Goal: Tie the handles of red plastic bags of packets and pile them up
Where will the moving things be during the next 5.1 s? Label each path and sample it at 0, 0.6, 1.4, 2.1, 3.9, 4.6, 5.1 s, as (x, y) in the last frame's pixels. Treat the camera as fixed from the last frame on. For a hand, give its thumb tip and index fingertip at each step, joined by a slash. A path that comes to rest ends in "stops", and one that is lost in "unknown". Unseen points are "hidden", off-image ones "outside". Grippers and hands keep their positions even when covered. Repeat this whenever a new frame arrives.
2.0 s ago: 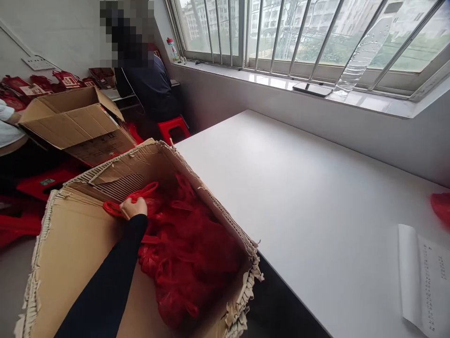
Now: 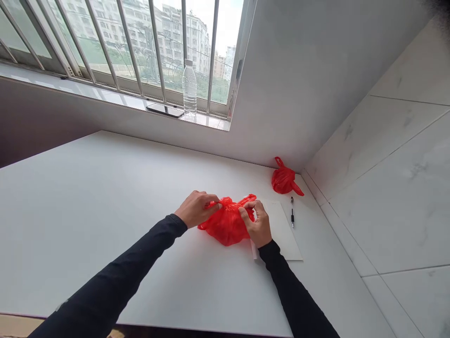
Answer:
red plastic bag of packets: (227, 223) (227, 213) (222, 212) (212, 218) (209, 234) (218, 236) (222, 237)
left hand: (220, 204)/(217, 207) (213, 185)/(212, 189) (206, 178)/(206, 179) (202, 213)/(201, 213) (212, 221)/(212, 210) (224, 234)/(220, 245) (225, 231)/(229, 226)
right hand: (245, 208)/(247, 208) (261, 203)/(258, 202) (255, 193)/(246, 186) (243, 237)/(249, 248) (229, 231)/(220, 229) (242, 238)/(232, 241) (251, 230)/(247, 235)

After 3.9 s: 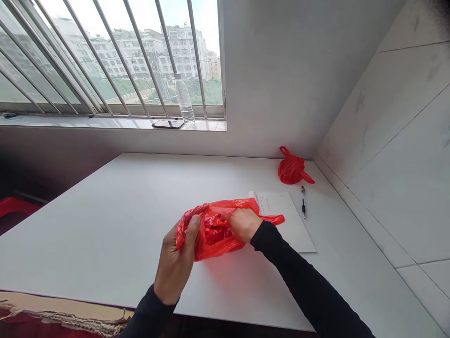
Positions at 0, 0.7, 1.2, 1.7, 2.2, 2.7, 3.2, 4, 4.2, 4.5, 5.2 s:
red plastic bag of packets: (217, 231) (225, 232) (227, 233) (227, 229) (228, 224) (226, 222) (233, 224) (228, 222) (236, 221) (243, 227) (245, 247)
left hand: (201, 222)/(205, 211) (217, 232)/(214, 241) (217, 228)/(224, 224) (210, 226)/(218, 213) (197, 215)/(202, 210) (182, 204)/(185, 203) (189, 207)/(182, 206) (197, 184)/(208, 188) (220, 184)/(224, 198) (249, 205)/(244, 211) (258, 215)/(239, 231)
right hand: (232, 228)/(225, 227) (245, 233)/(236, 236) (253, 224)/(251, 229) (247, 214)/(242, 211) (275, 215)/(270, 189) (267, 207)/(260, 203) (275, 173)/(270, 175) (282, 162)/(272, 155) (268, 172)/(261, 159) (259, 182)/(254, 185) (248, 201)/(237, 181)

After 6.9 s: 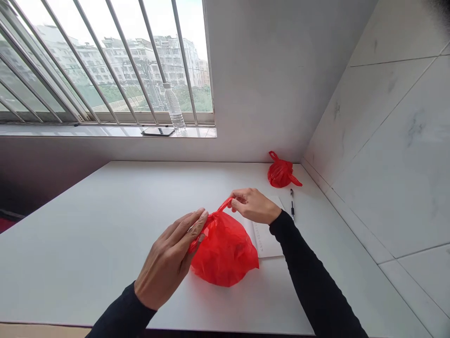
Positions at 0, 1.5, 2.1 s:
left hand: (195, 238)/(212, 215) (188, 269)/(209, 246) (196, 284)/(213, 269)
right hand: (232, 202)/(231, 211) (240, 200)/(238, 206) (236, 203)/(234, 203)

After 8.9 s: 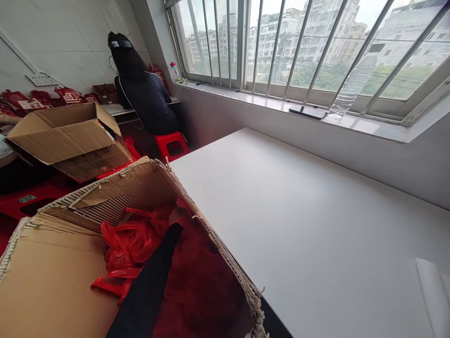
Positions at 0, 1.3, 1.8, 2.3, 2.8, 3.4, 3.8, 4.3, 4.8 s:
red plastic bag of packets: hidden outside outside (394, 294) (411, 235) (435, 241) (429, 233) (427, 229) (425, 237)

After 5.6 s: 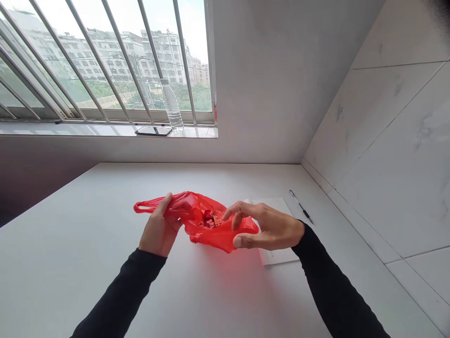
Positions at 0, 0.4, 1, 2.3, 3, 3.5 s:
red plastic bag of packets: (213, 223) (213, 226) (217, 234) stops
left hand: (176, 194)/(184, 199) (190, 197)/(192, 205) (211, 211)/(210, 215) (209, 211)/(207, 212) (205, 208)/(202, 208) (203, 208)/(201, 208)
right hand: (235, 241)/(226, 225) (238, 235)/(247, 240) (235, 238)/(231, 228) (242, 243)/(239, 242) (227, 241)/(220, 236) (225, 231)/(220, 229)

